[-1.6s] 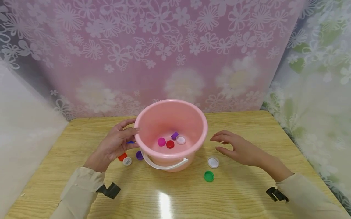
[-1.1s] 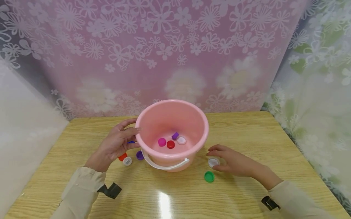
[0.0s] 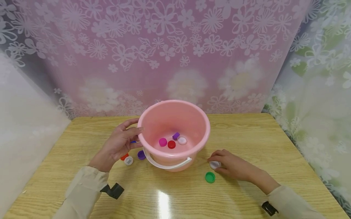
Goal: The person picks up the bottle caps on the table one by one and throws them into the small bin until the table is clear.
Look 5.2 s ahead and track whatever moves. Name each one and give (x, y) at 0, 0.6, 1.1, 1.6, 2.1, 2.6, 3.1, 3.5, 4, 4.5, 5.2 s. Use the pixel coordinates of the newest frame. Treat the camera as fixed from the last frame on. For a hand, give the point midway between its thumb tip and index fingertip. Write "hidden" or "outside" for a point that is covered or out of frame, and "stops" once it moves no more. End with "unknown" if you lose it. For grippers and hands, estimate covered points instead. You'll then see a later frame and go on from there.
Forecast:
large white bottle cap: (216, 164) (223, 148) (230, 119) (209, 102) (184, 108) (171, 116) (169, 132) hidden hidden hidden hidden
right hand: (214, 165) (224, 147) (231, 120) (210, 104) (183, 110) (171, 118) (170, 120) (177, 117) (204, 110) (224, 129) (212, 168)

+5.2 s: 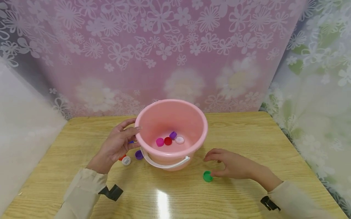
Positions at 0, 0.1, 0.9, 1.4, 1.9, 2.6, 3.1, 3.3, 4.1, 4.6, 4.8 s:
green bottle cap: (208, 176) (208, 176) (208, 175) (218, 151) (228, 116) (216, 103) (193, 111) (187, 114) (181, 146) hidden hidden
right hand: (210, 167) (209, 173) (208, 177) (218, 152) (229, 117) (215, 104) (194, 114) (188, 117) (184, 120) (195, 103) (200, 102)

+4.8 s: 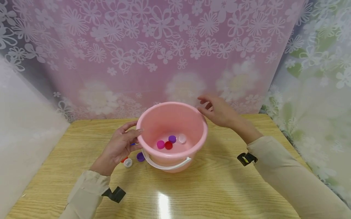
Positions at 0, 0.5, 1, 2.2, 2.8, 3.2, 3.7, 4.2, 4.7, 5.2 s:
blue bottle cap: (133, 145) (133, 145) (133, 145) (133, 145) (133, 145) (133, 145) (134, 143) (134, 143) (133, 142) (125, 126)
left hand: (145, 126) (146, 125) (147, 125) (136, 130) (136, 141) (138, 141) (141, 144) (140, 144) (139, 142) (132, 125)
right hand: (200, 105) (199, 114) (199, 114) (202, 117) stops

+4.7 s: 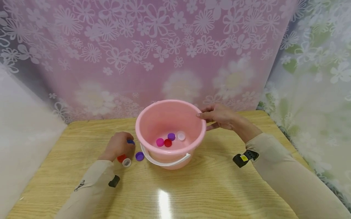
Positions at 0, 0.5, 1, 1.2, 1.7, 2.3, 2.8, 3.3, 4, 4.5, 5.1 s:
blue bottle cap: (131, 142) (121, 125) (126, 111) (135, 109) (150, 114) (155, 120) (155, 121) (157, 124) hidden hidden hidden
left hand: (137, 141) (129, 125) (134, 111) (143, 110) (159, 115) (163, 123) (164, 123) (165, 123) (139, 113) (129, 138) (130, 156)

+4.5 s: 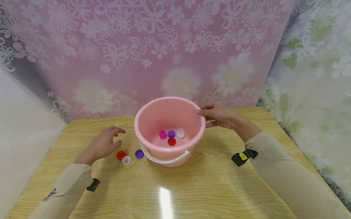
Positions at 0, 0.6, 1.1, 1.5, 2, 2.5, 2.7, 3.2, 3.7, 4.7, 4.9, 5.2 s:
orange-red bottle cap: (121, 156) (121, 156) (120, 154) (119, 154) (119, 154) (115, 150) (114, 145) (112, 123) (136, 102) (170, 110) (171, 111) (177, 136)
left hand: (128, 136) (129, 154) (130, 156) (129, 156) (128, 156) (125, 151) (124, 145) (121, 124) (145, 105) (177, 114) stops

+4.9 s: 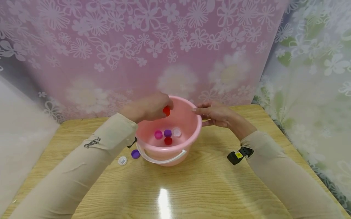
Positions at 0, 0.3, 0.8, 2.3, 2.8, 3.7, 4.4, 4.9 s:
orange-red bottle cap: (167, 111) (173, 136) stops
small white bottle cap: (122, 161) (122, 161) (122, 161) (122, 161) (121, 160) (120, 161) (107, 118) (134, 111)
left hand: (173, 115) (172, 113) (148, 98) (131, 160) (129, 160) (128, 160) (119, 119) (144, 112)

